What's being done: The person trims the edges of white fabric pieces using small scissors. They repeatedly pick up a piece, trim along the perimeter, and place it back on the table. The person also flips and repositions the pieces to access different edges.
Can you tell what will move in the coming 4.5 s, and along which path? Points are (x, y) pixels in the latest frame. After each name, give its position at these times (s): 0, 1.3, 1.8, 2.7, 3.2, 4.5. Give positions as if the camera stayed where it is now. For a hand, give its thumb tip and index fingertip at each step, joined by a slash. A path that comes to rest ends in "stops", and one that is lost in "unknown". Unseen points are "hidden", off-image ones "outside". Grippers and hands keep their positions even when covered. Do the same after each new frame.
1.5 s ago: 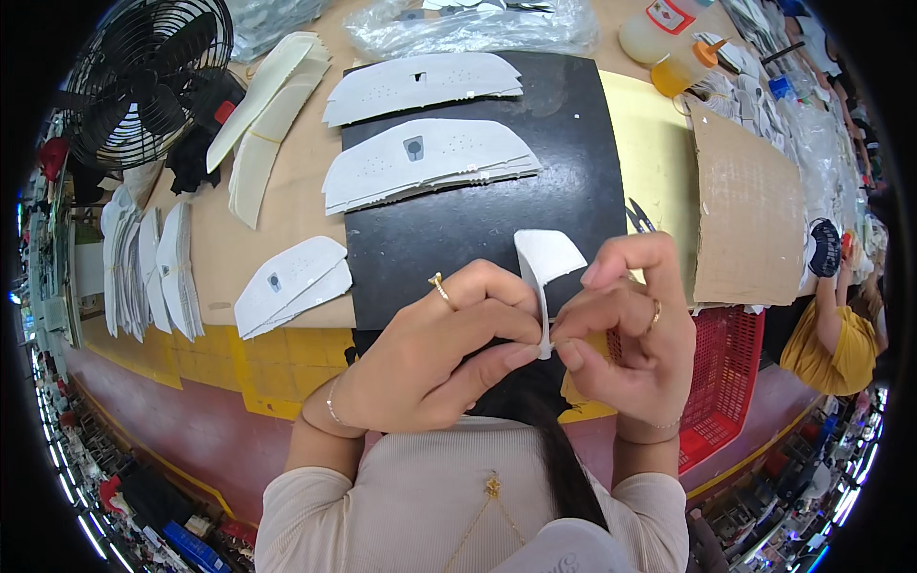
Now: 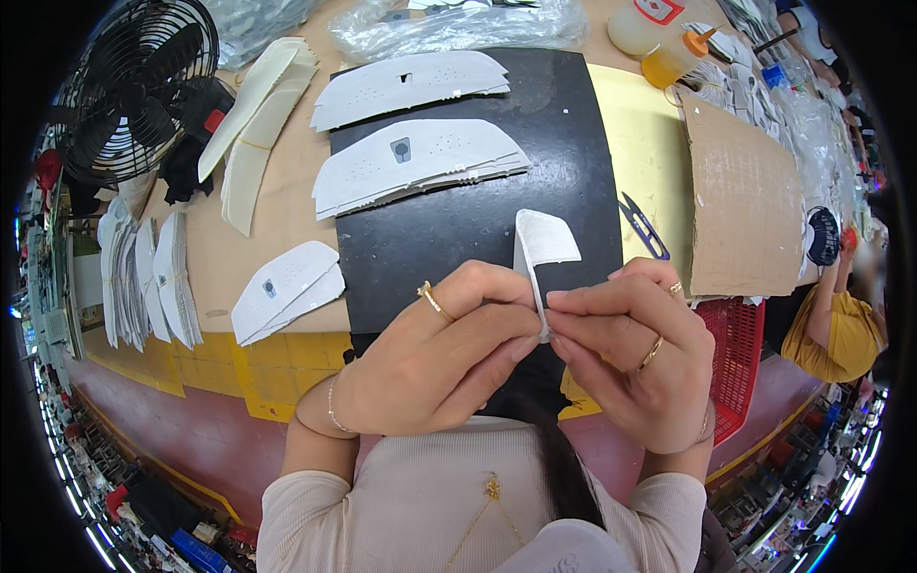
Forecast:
white fabric piece with cut-out window: (534, 291) (541, 381) (515, 370) (529, 356) (496, 355) (475, 340)
white backing strip with gray tree logo: (543, 281) (550, 381) (557, 348) (577, 335) (553, 324) (538, 318)
left hand: (520, 345)/(532, 326) (522, 443)/(511, 431) (472, 411)/(464, 357) (457, 383)/(440, 387) (420, 384)/(407, 390) (379, 368)/(419, 356)
right hand: (560, 341)/(559, 317) (546, 453)/(596, 424) (581, 362)/(628, 374) (701, 279)/(687, 290) (674, 273)/(665, 282) (682, 272)/(666, 290)

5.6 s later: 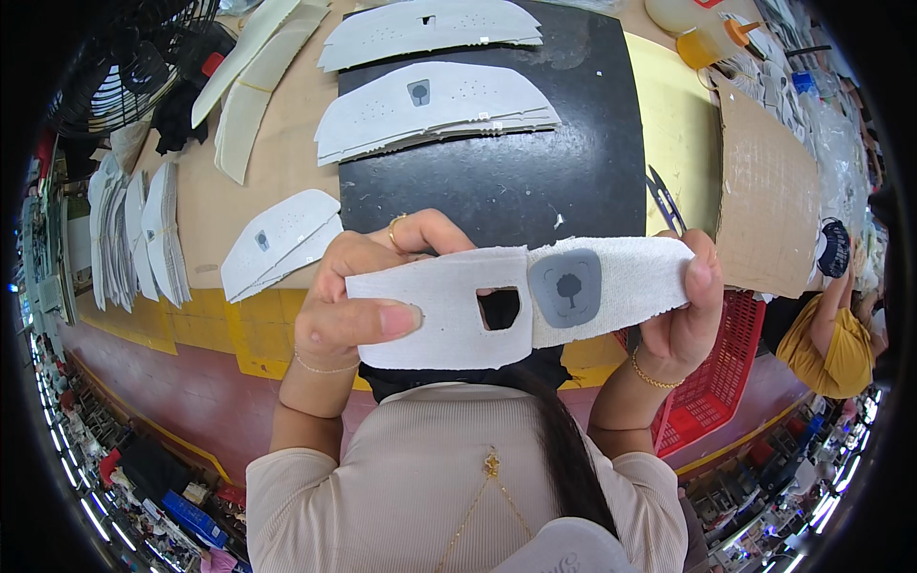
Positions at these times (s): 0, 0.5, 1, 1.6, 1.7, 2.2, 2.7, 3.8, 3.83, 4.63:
white fabric piece with cut-out window: (496, 308) (499, 312) (494, 320) (496, 372) (489, 364) (489, 369) (366, 342) (277, 294) (273, 297) (437, 295)
white backing strip with gray tree logo: (567, 288) (569, 291) (558, 293) (553, 341) (543, 341) (549, 355) (729, 269) (529, 204) (529, 203) (536, 207)
left hand: (374, 333)/(429, 324) (385, 333)/(437, 316) (363, 341)/(448, 332) (417, 416)/(427, 365) (435, 454)/(455, 334) (506, 366)/(480, 367) (356, 328)/(337, 340) (250, 321)/(266, 272) (247, 324)/(264, 275) (435, 346)/(410, 256)
right hand: (714, 269)/(693, 288) (687, 273)/(681, 291) (653, 247)/(666, 264) (540, 363)/(557, 330) (527, 365)/(549, 339) (541, 360)/(562, 340) (732, 255)/(741, 267) (514, 201)/(531, 179) (515, 199)/(531, 178) (502, 304)/(487, 276)

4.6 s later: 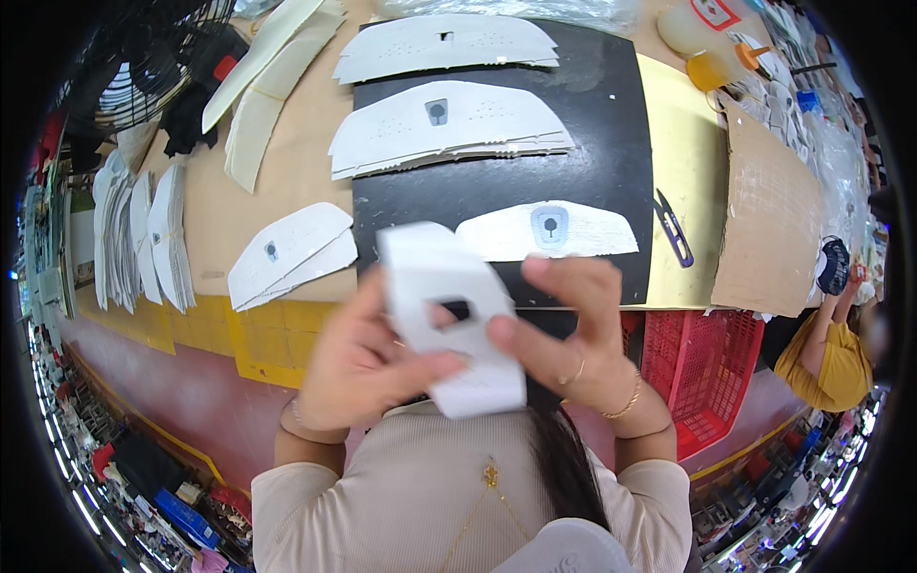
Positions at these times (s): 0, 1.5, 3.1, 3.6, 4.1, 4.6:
white fabric piece with cut-out window: (451, 315) (558, 341) (546, 243) stops
left hand: (448, 365)/(425, 276) (498, 352)/(487, 343) (498, 237)/(471, 243) stops
right hand: (513, 324)/(502, 299) (607, 345)/(570, 303) (610, 246)/(618, 243) unknown

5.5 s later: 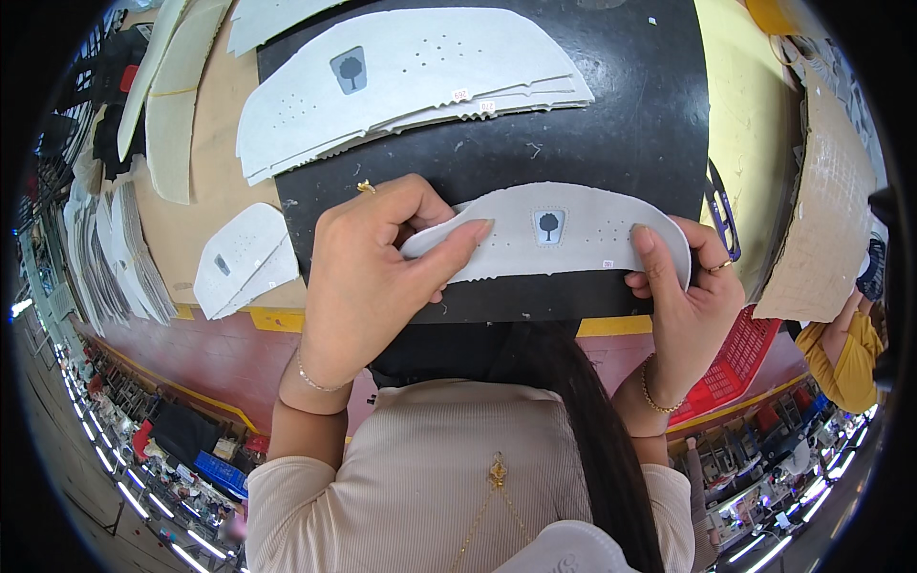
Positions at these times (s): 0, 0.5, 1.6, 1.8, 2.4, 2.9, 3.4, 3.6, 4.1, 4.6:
left hand: (474, 227)/(439, 239) (482, 229)/(442, 233) (481, 229)/(441, 233) (483, 230)/(443, 234) (474, 233)/(435, 230) (482, 270)/(507, 226) (491, 267)/(507, 231) (490, 270)/(514, 231) (507, 282)/(530, 242) (508, 309)/(542, 267)
right hand: (639, 229)/(650, 222) (636, 229)/(649, 222) (634, 227)/(647, 224) (634, 226)/(647, 224) (632, 226)/(652, 214) (604, 267)/(591, 220) (598, 273)/(581, 222) (599, 273)/(582, 222) (578, 269)/(573, 204) (585, 295)/(565, 241)

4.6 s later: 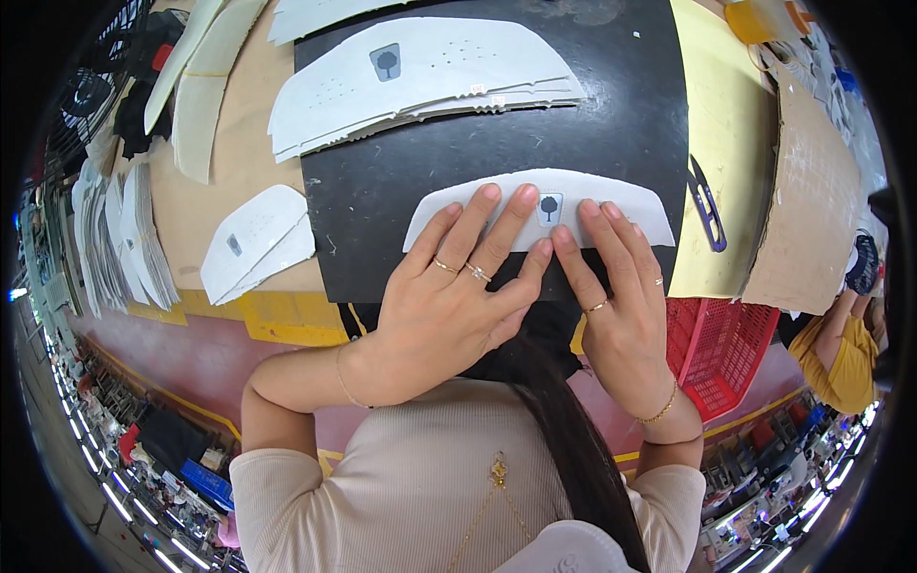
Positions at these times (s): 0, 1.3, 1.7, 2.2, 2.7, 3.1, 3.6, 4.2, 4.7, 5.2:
white fabric piece with cut-out window: (549, 211) (549, 211) (549, 211) (549, 211) (549, 211) (549, 211) (549, 211) (549, 207) (580, 222) (663, 43)
left hand: (510, 299)/(543, 254) (523, 296)/(539, 263) (508, 313)/(537, 236) (523, 289)/(536, 220) (483, 310)/(458, 207) (522, 278)/(540, 190) (533, 283)/(543, 189) (360, 289)/(313, 234) (255, 231)/(213, 209) (258, 259)/(213, 221)
right hand: (583, 283)/(564, 229) (577, 260)/(559, 198) (589, 279)/(564, 228) (538, 262)/(552, 184) (581, 288)/(650, 192) (532, 267)/(570, 172) (538, 323)/(536, 239) (585, 230)/(624, 170) (641, 237)/(641, 205) (722, 157)/(737, 113)

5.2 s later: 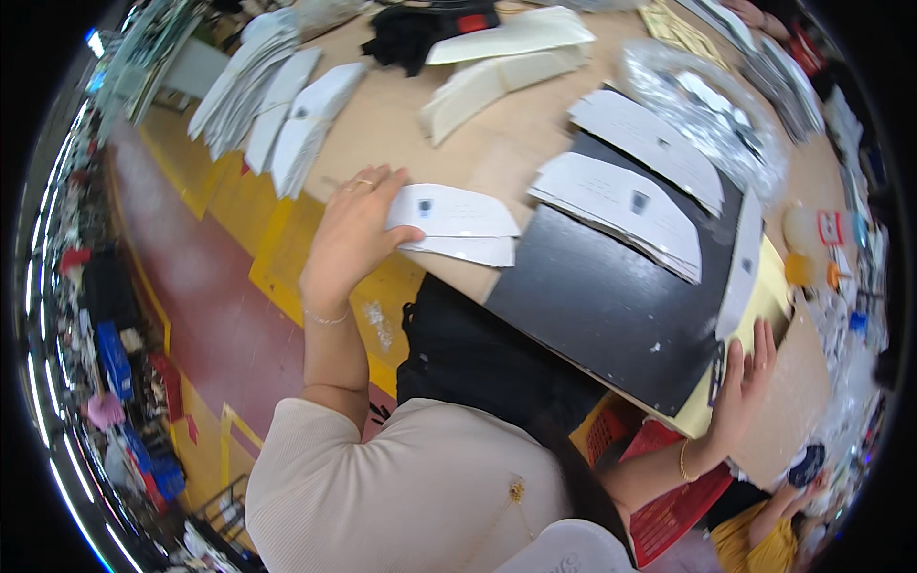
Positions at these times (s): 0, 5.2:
small purple thread scissors: (716, 372) (742, 531)
white fabric piece with stitched tree logo: (433, 211) (694, 352)
left hand: (412, 231)/(401, 173) (671, 349)/(680, 314)
right hand: (742, 345)/(762, 322) (755, 553)/(768, 541)

